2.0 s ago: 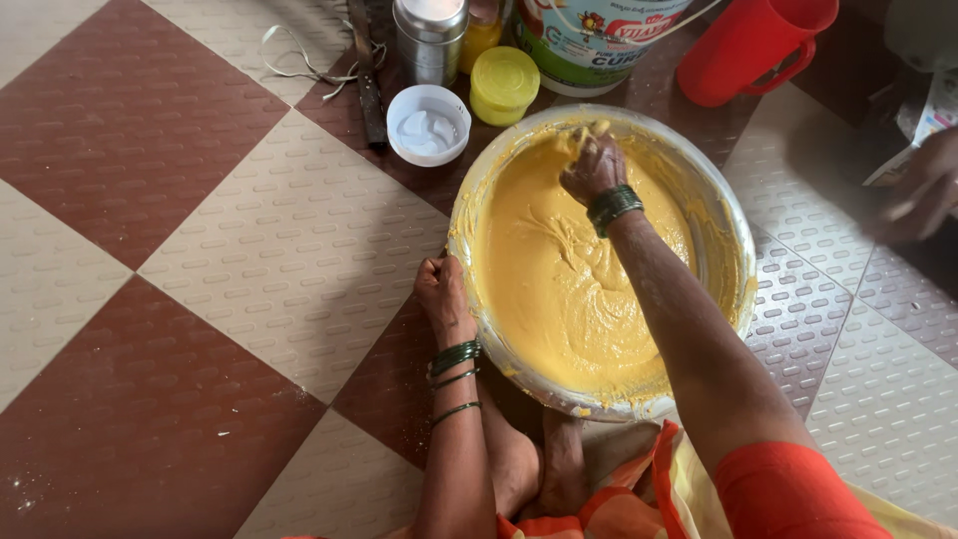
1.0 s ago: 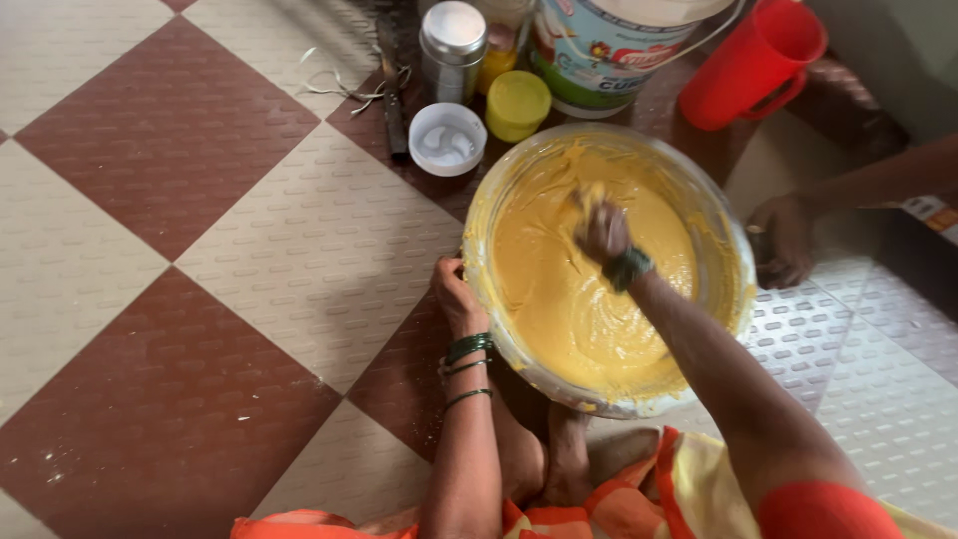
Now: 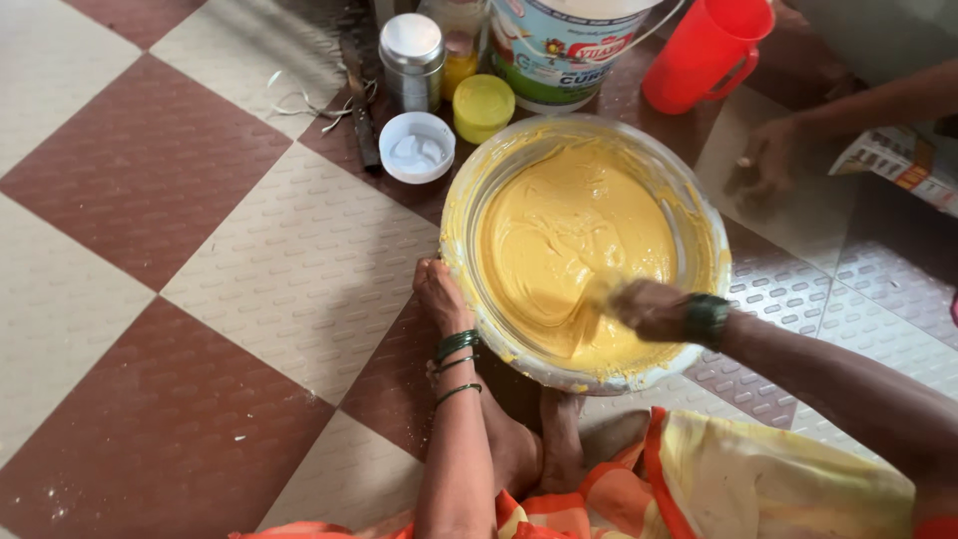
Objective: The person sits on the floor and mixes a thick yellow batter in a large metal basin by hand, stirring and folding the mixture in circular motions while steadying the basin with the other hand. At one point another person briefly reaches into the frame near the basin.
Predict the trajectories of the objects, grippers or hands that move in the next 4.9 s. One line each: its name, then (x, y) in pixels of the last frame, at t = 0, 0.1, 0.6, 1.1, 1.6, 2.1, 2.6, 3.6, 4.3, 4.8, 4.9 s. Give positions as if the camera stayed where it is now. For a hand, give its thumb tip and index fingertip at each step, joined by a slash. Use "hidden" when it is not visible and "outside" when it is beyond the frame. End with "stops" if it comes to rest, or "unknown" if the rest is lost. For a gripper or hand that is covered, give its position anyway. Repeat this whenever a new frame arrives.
left hand: (435, 267)/(439, 279) (436, 269)/(441, 280) (442, 278)/(440, 293) (444, 265)/(442, 274) (454, 257)/(450, 275) (447, 270)/(447, 286) (450, 247)/(447, 267) (444, 260)/(440, 279) (450, 252)/(449, 270) stops
right hand: (612, 317)/(597, 302) (614, 293)/(586, 276) (540, 192)/(540, 179) (622, 267)/(614, 254) (588, 178)/(575, 173) (547, 249)/(566, 218) (540, 270)/(535, 261) (644, 218)/(649, 204) (618, 185)/(618, 200) (573, 218)/(566, 220) (574, 218)/(571, 218)

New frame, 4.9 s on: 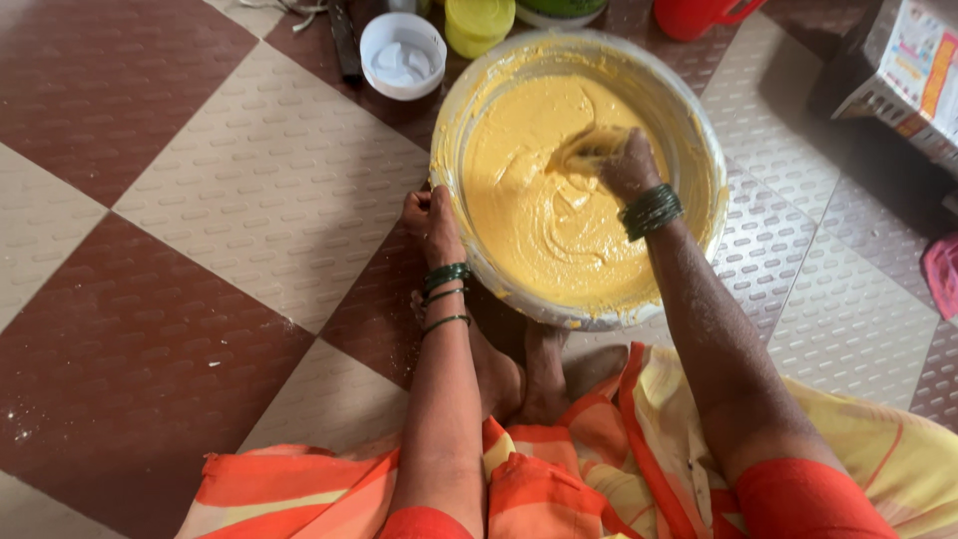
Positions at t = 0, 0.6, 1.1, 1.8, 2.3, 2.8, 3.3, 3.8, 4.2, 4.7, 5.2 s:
right hand: (571, 149)/(568, 149) (550, 165)/(555, 148) (466, 204)/(470, 197) (588, 145)/(602, 98) (548, 228)/(550, 211) (614, 128)/(597, 139) (575, 117)/(565, 110) (514, 222)/(523, 219) (624, 209)/(638, 221) (622, 207)/(630, 208) (592, 109)/(587, 98)

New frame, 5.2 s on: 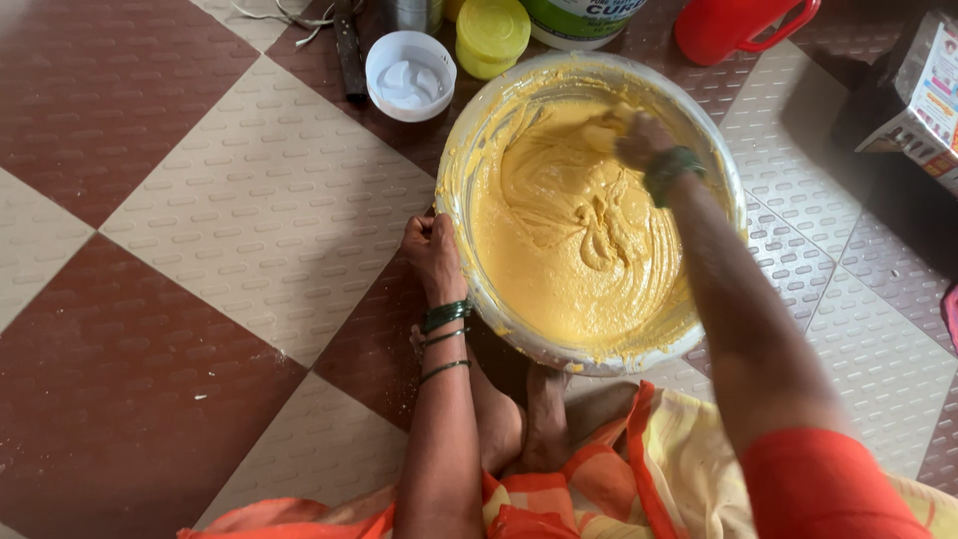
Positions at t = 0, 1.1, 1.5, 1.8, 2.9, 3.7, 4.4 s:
right hand: (604, 128)/(600, 116) (570, 165)/(571, 137) (632, 298)/(623, 303) (588, 169)/(587, 139) (560, 302)/(558, 291) (566, 250)/(560, 241) (638, 163)/(632, 159)

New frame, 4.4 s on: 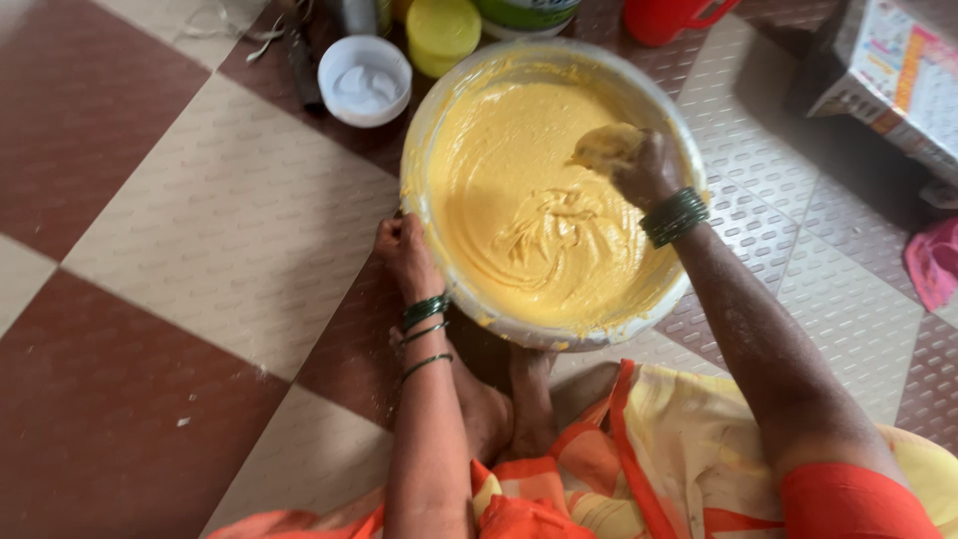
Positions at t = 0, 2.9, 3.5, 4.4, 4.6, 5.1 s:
right hand: (600, 147)/(594, 143) (554, 52)/(563, 43) (505, 121)/(532, 95) (526, 137)/(540, 124) (469, 181)/(471, 170) (579, 168)/(582, 141)

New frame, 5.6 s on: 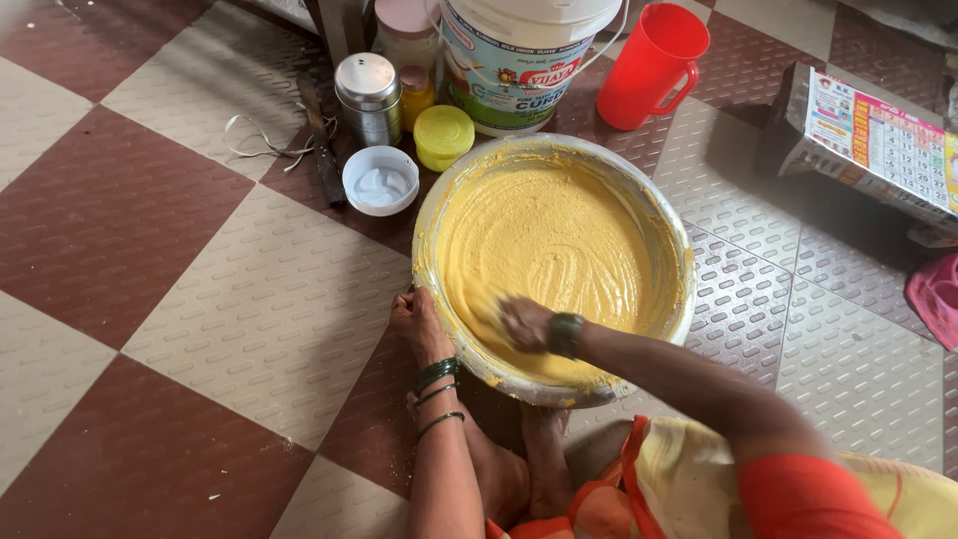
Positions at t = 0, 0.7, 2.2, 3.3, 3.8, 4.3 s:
right hand: (492, 317)/(485, 310) (558, 249)/(556, 233) (569, 238)/(571, 241) (598, 191)/(608, 174) (558, 285)/(549, 279) (533, 166)/(534, 173)

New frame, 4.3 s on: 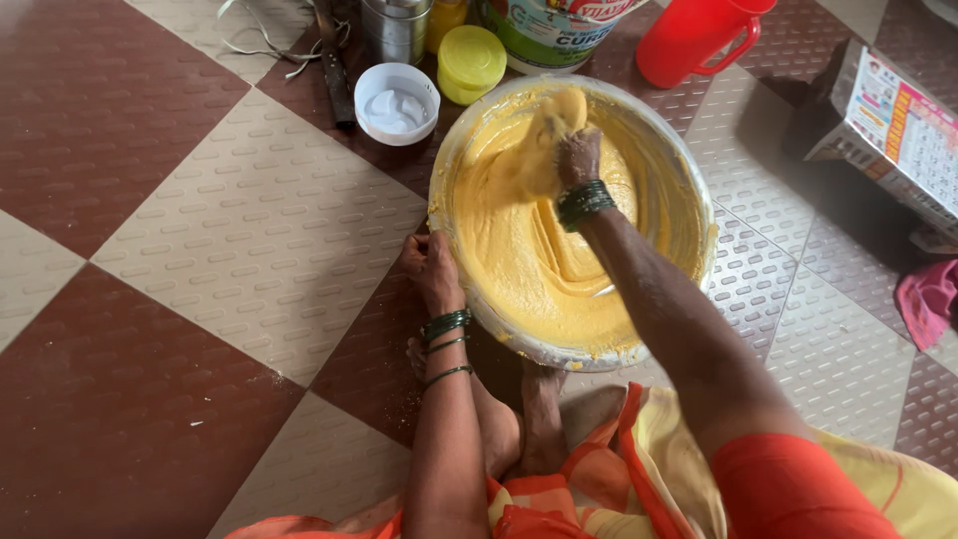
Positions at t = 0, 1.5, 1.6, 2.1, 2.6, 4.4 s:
right hand: (559, 113)/(557, 121) (606, 192)/(592, 188) (613, 200)/(594, 181) (609, 174)/(607, 185) (485, 174)/(510, 137) (556, 309)/(560, 303)

